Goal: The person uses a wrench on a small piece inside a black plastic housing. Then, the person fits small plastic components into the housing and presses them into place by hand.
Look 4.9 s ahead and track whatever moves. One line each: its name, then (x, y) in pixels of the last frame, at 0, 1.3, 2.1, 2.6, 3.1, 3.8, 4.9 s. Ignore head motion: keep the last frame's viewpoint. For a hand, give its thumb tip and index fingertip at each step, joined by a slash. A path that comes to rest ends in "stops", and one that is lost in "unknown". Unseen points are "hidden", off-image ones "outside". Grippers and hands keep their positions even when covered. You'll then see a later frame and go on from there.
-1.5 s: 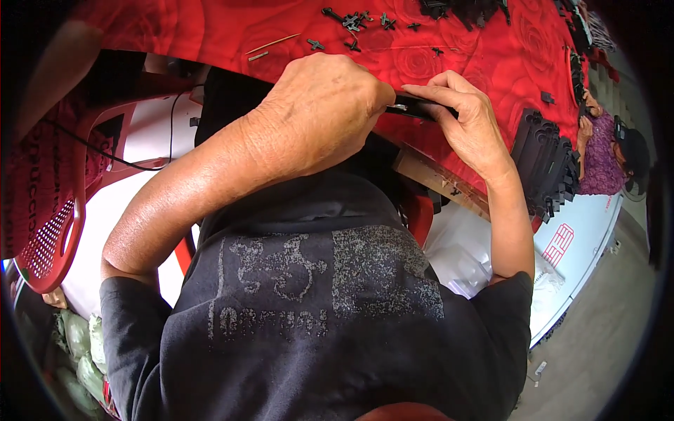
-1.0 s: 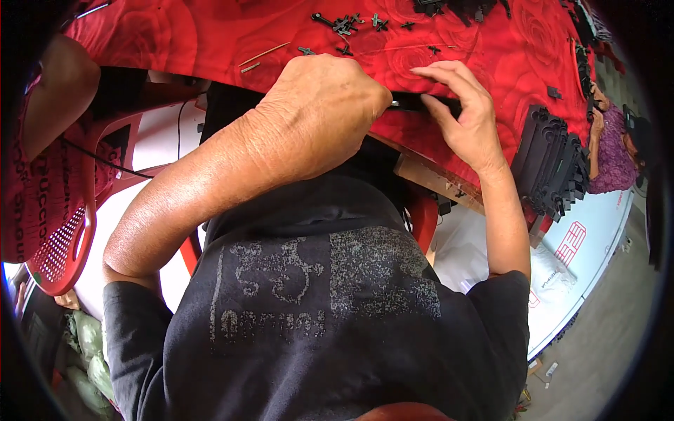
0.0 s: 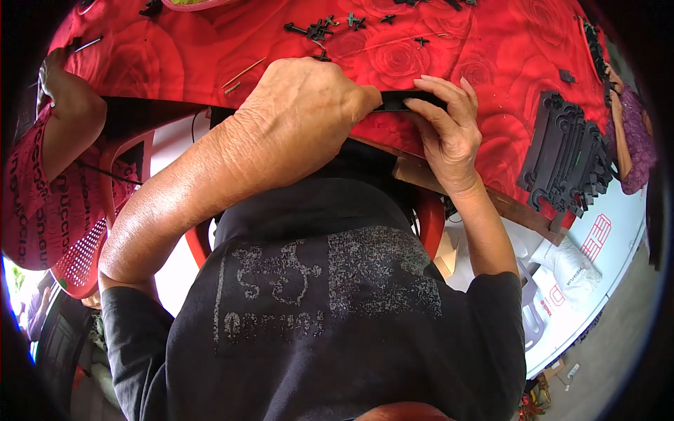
silver open-end wrench: hidden hidden hidden (374, 102) (323, 110) (338, 124) (336, 118)
long black plastic housing: (392, 101) (395, 104) (404, 105) (391, 99) (388, 99) (389, 105) (371, 70)
left hand: (342, 108)/(361, 100) (344, 111)/(359, 103) (344, 120)/(361, 110) (340, 118)/(355, 104) (311, 120)/(322, 100) (323, 135)/(333, 115) (334, 124)/(345, 101)
right hand: (414, 112)/(410, 103) (411, 120)/(407, 106) (404, 126)/(404, 109) (407, 110)/(409, 101) (442, 115)/(443, 85) (429, 146)/(433, 115) (387, 122)/(405, 71)

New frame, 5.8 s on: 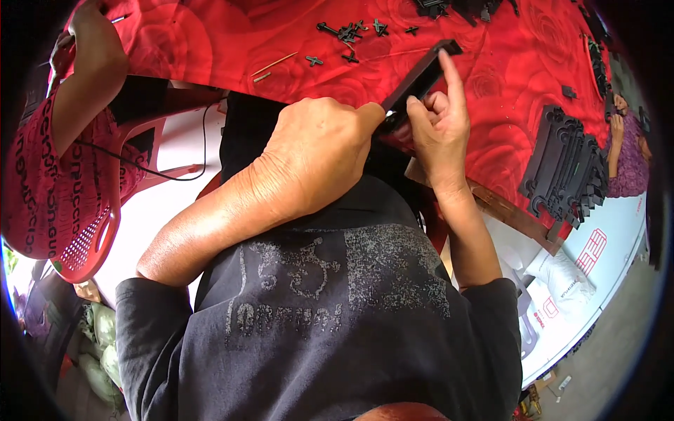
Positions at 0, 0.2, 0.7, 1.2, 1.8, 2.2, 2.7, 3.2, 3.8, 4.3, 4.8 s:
silver open-end wrench: (385, 115) (373, 113) (365, 114) (364, 132) (365, 125) (367, 124) (369, 122) (371, 119) hidden hidden hidden
long black plastic housing: (411, 88) (401, 98) (385, 111) (382, 126) stops
left hand: (360, 131)/(368, 118) (344, 134)/(354, 121) (336, 137)/(346, 119) (332, 147)/(345, 133) (333, 143)/(351, 125) (337, 143)/(353, 125) (340, 143)/(355, 125) (347, 144)/(356, 128) (353, 144)/(355, 135) (352, 146)/(362, 133) (347, 145)/(354, 134)
right hand: (409, 100)/(437, 56) (400, 111)/(417, 72) (391, 121)/(400, 81) (398, 130)/(404, 104) (406, 130)/(400, 118) (406, 133)/(399, 117) (408, 136)/(398, 117) (405, 132)/(399, 118) (403, 133)/(400, 118) (410, 140)/(399, 121) (407, 134)/(401, 119)

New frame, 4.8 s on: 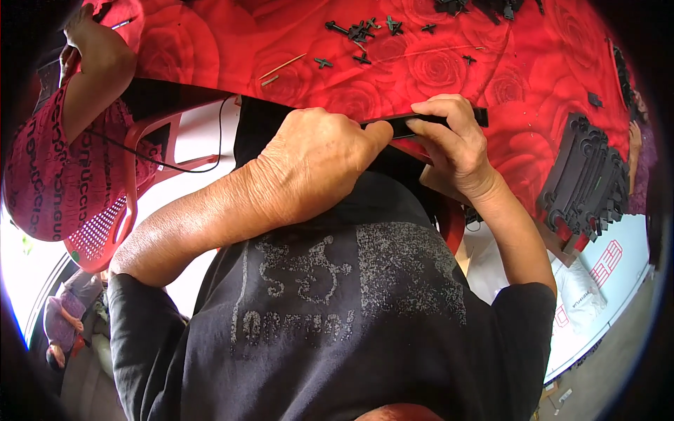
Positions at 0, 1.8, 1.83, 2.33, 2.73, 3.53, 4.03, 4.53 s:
left hand: (357, 150)/(364, 139) (361, 153)/(375, 138) (361, 153)/(375, 138) (363, 147)/(377, 133) (364, 151)/(374, 140) (360, 142)/(365, 131) (363, 148)/(370, 137) (366, 151)/(370, 141)

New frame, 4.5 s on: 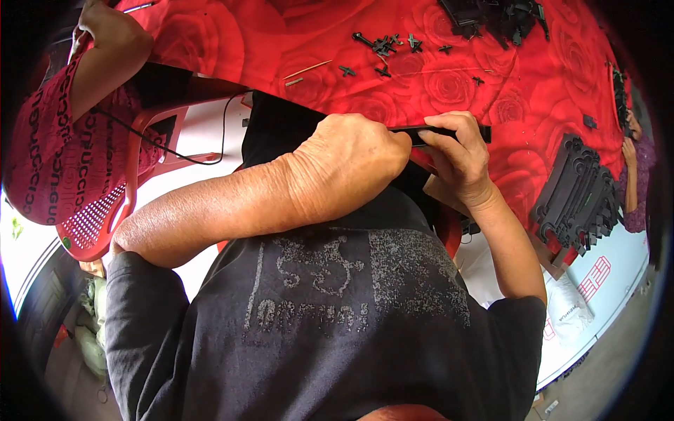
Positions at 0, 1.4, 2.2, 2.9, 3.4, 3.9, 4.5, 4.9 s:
long black plastic housing: (413, 136) (403, 125) (405, 108) (600, 183) (590, 195) hidden hidden hidden
left hand: (375, 159)/(380, 150) (370, 141)/(372, 117) (362, 134)/(360, 108) (366, 104)/(369, 93) (369, 101)/(370, 94) (375, 96)/(369, 89) (375, 95)/(371, 90) (379, 92)/(374, 87)
right hand: (429, 145)/(425, 133) (429, 135)/(432, 126) (427, 115)/(454, 86) (592, 192)/(597, 203) (579, 199)/(594, 212) (567, 95)/(583, 91) (531, 13)/(533, 8) (508, 1)/(525, 6)

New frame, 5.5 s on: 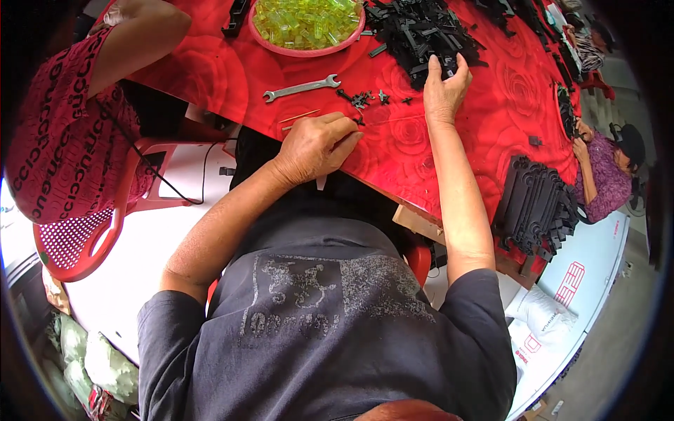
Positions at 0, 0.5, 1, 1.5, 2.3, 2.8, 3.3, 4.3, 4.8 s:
small flat black plastic strip: (449, 67) (457, 71) (447, 91) (433, 94) hidden hidden hidden hidden hidden
right hand: (430, 56)/(459, 54) (445, 65)/(459, 56) (441, 91)/(453, 82) (438, 90)/(442, 85) (470, 82)/(478, 78) outside outside (478, 3)/outside (484, 17)/outside

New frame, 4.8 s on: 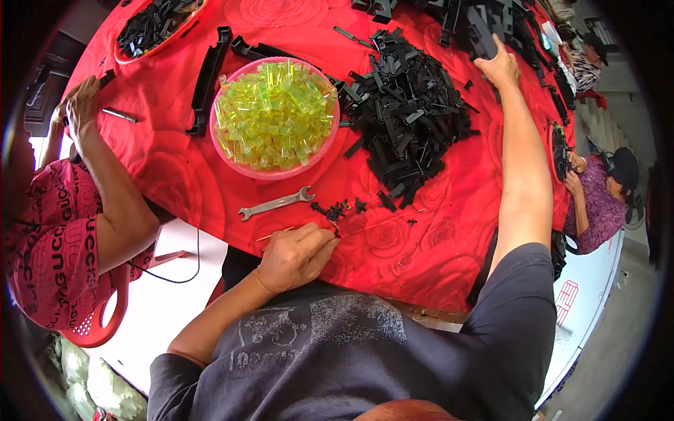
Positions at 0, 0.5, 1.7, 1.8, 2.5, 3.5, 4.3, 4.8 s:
bunch of black plastic housings: (483, 32) (507, 95) (423, 218) stops
bunch of black plastic housings: hidden (473, 72) (477, 73) (477, 72) (482, 82) (457, 185) (454, 180) (454, 180)
long black plastic housing: hidden hidden hidden hidden hidden hidden (466, 38) (468, 52)
right hand: (477, 59)/(494, 33) (488, 114)/(515, 96) (476, 75)/(496, 69) (475, 74)/(494, 69) (470, 99)/(485, 87) (485, 205)/(477, 175) (462, 50)/(483, 29) (465, 69)/(477, 54)

